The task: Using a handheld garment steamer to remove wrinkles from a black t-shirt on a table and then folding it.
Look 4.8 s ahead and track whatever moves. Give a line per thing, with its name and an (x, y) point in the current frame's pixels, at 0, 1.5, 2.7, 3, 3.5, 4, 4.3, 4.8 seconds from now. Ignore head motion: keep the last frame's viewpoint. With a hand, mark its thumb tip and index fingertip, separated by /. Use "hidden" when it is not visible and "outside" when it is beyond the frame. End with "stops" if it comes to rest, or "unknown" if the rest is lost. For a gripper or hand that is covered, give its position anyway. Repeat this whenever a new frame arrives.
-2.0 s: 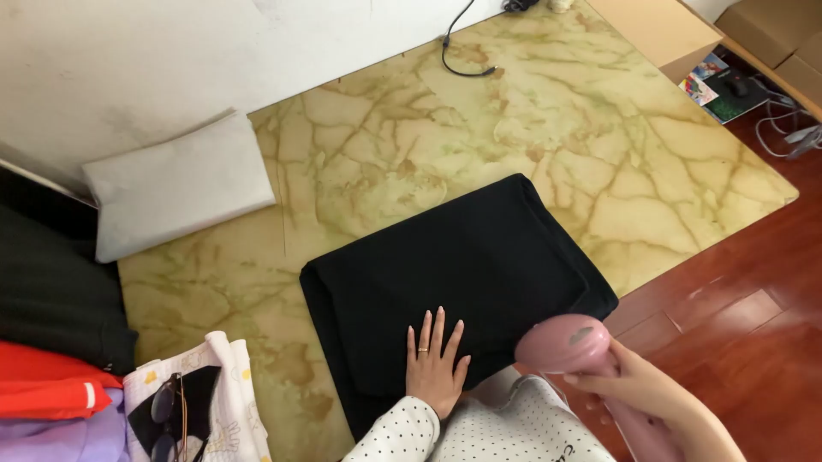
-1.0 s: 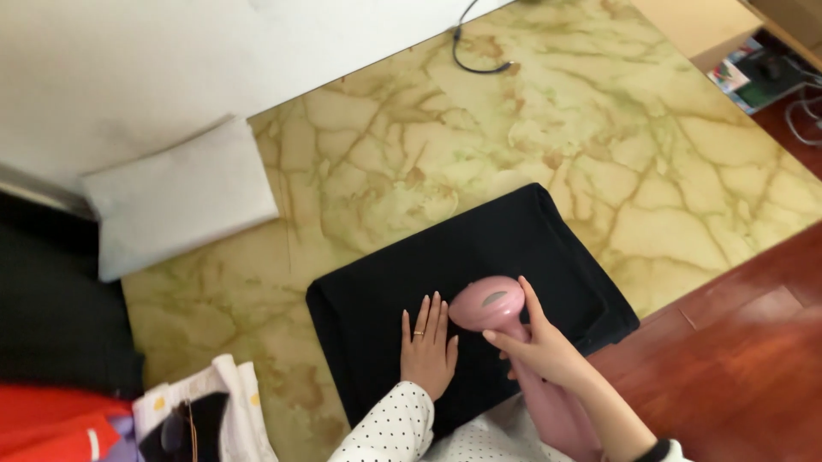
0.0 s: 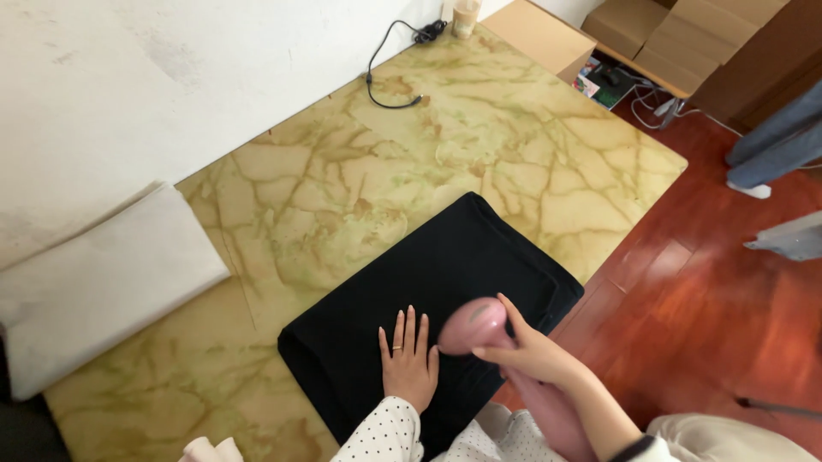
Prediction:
pink handheld garment steamer: (510, 364) (501, 366) (511, 383) (495, 392) (494, 419) (491, 420) (466, 408) (455, 425)
left hand: (436, 348)/(425, 315) (432, 356)/(417, 323) (423, 358)/(412, 326) (405, 385)/(387, 352) (403, 386)/(384, 352) (395, 384)/(383, 354) (356, 409)/(347, 379) (351, 417)/(339, 387)
right hand: (478, 350)/(503, 293) (466, 353)/(498, 297) (473, 369)/(504, 308) (458, 383)/(483, 316) (456, 411)/(461, 350) (451, 417)/(471, 346) (426, 398)/(439, 338) (427, 441)/(421, 357)

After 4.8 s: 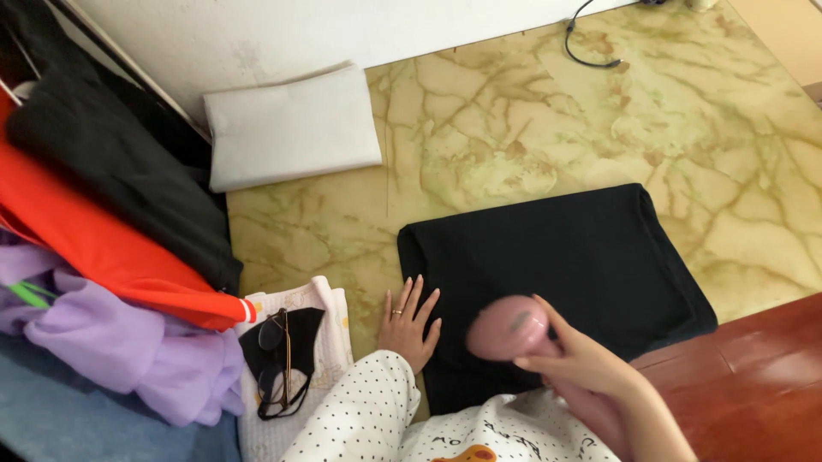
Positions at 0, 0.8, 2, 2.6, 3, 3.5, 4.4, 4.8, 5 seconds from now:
pink handheld garment steamer: (550, 363) (512, 352) (572, 391) (495, 287) (477, 269) (472, 266) (545, 397) (577, 356) (569, 322)
left hand: (439, 320)/(439, 290) (433, 316)/(437, 289) (435, 318)/(436, 290) (419, 271)/(418, 241) (416, 269)/(409, 236) (413, 269)/(407, 237) (443, 305)/(437, 271) (517, 339)/(511, 321) (583, 358)/(568, 312)
right hand: (520, 362)/(535, 295) (484, 356)/(494, 283) (544, 393)/(560, 316) (456, 270)/(498, 225) (437, 243)/(482, 210) (429, 241)/(475, 206) (506, 399)/(528, 322) (554, 333)/(612, 285) (570, 293)/(625, 257)

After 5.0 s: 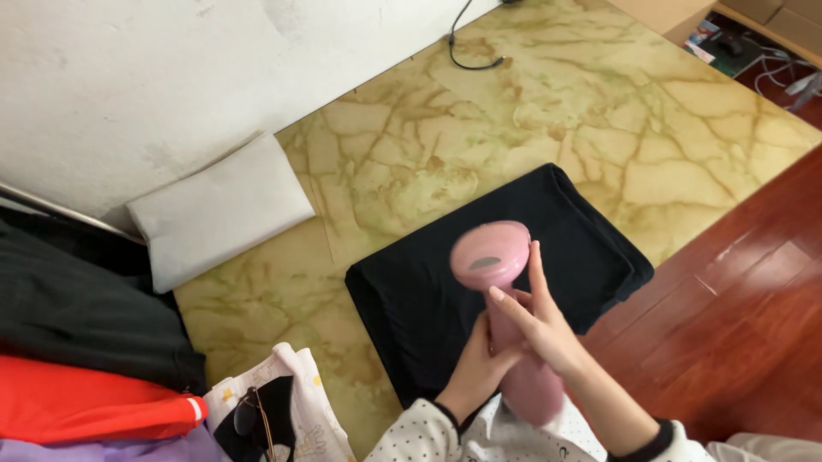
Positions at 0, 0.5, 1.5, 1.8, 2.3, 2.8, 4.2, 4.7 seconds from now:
pink handheld garment steamer: (510, 314) (421, 315) (472, 330) (473, 341) (429, 366) (429, 355) (416, 308) (360, 345)
left hand: (532, 344)/(512, 303) (440, 328)/(429, 297) (483, 350)/(477, 338) (484, 360)/(481, 344) (436, 393)/(435, 375) (439, 378)/(438, 359) (432, 326)/(427, 314) (372, 359)/(370, 353)
right hand: (495, 290)/(540, 239) (554, 220)/(569, 198) (598, 236)/(605, 207) (597, 235)/(605, 207) (575, 261)/(578, 236) (522, 274)/(526, 248) (513, 276)/(518, 251) (545, 274)/(548, 251)

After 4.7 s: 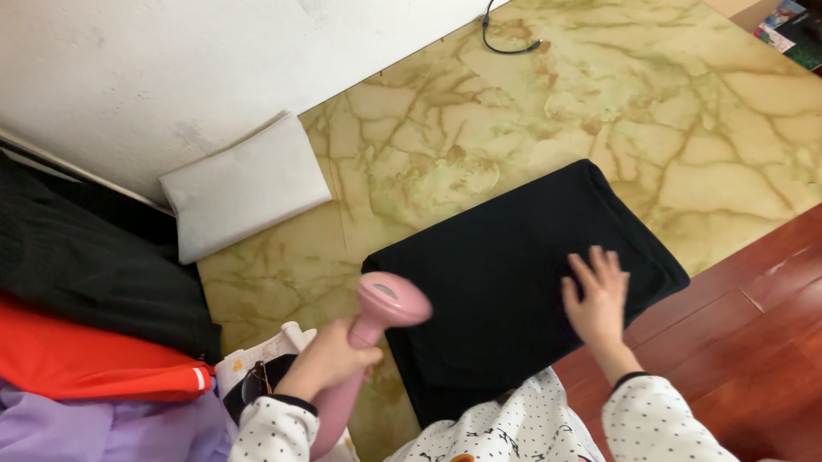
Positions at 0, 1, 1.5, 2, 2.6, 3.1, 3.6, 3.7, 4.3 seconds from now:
pink handheld garment steamer: (363, 340) (460, 354) (441, 370) (470, 355) (376, 406) (512, 329) (432, 365) (442, 358) (473, 345)
left hand: (373, 356)/(373, 348) (468, 374)/(467, 367) (446, 393)/(445, 386) (482, 374)/(481, 363) (377, 435)/(373, 428) (531, 353)/(519, 336) (444, 391)/(440, 375) (456, 384)/(453, 368) (484, 363)/(480, 353)
right hand: (567, 281)/(573, 257) (599, 282)/(607, 254) stops

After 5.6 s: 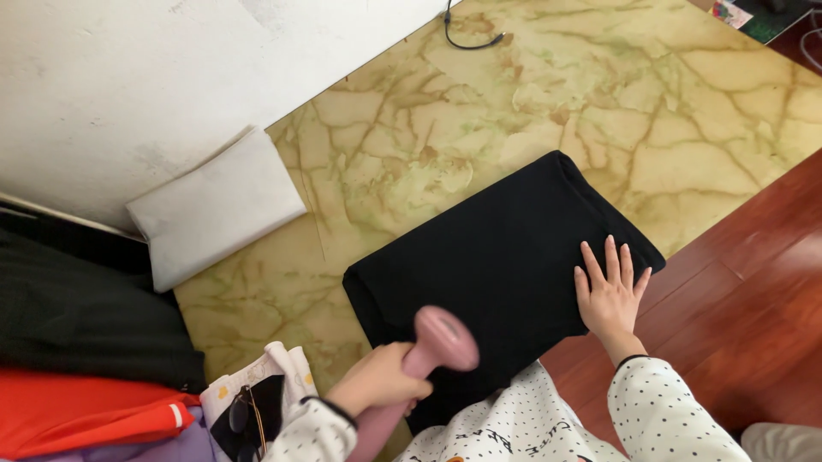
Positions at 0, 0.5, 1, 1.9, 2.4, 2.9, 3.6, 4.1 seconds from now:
pink handheld garment steamer: (411, 372) (476, 335) (424, 351) (421, 368) (494, 332) (433, 361) (406, 367) (448, 306)
left hand: (421, 391)/(421, 384) (493, 350)/(486, 337) (435, 372)/(434, 358) (439, 374)/(428, 380) (506, 351)/(502, 340) (439, 386)/(438, 374) (412, 393)/(413, 378) (465, 309)/(462, 306)

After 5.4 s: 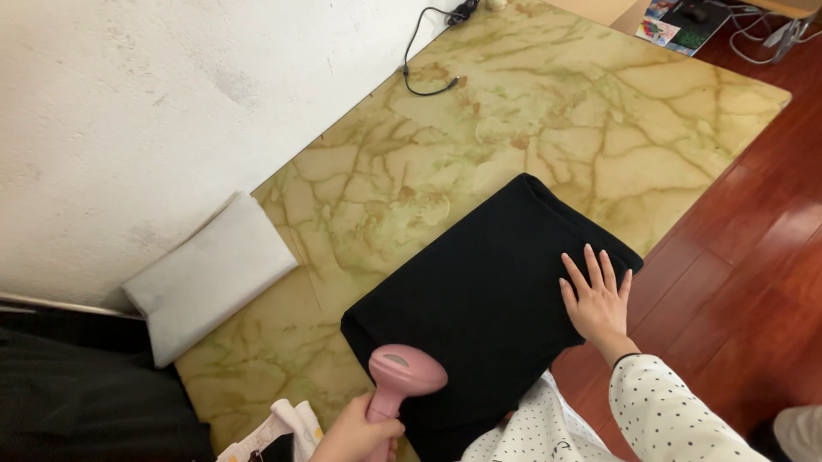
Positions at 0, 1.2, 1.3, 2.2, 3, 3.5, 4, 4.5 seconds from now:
pink handheld garment steamer: (387, 404) (345, 366) (344, 369) (442, 390) (471, 364) (423, 415) (473, 360) (435, 370)
left hand: (399, 427)/(396, 420) (360, 350)/(355, 353) (358, 351)/(353, 351) (454, 404)/(452, 392) (487, 374)/(481, 365) (433, 439)/(431, 424) (492, 370)/(484, 357) (453, 384)/(447, 369)

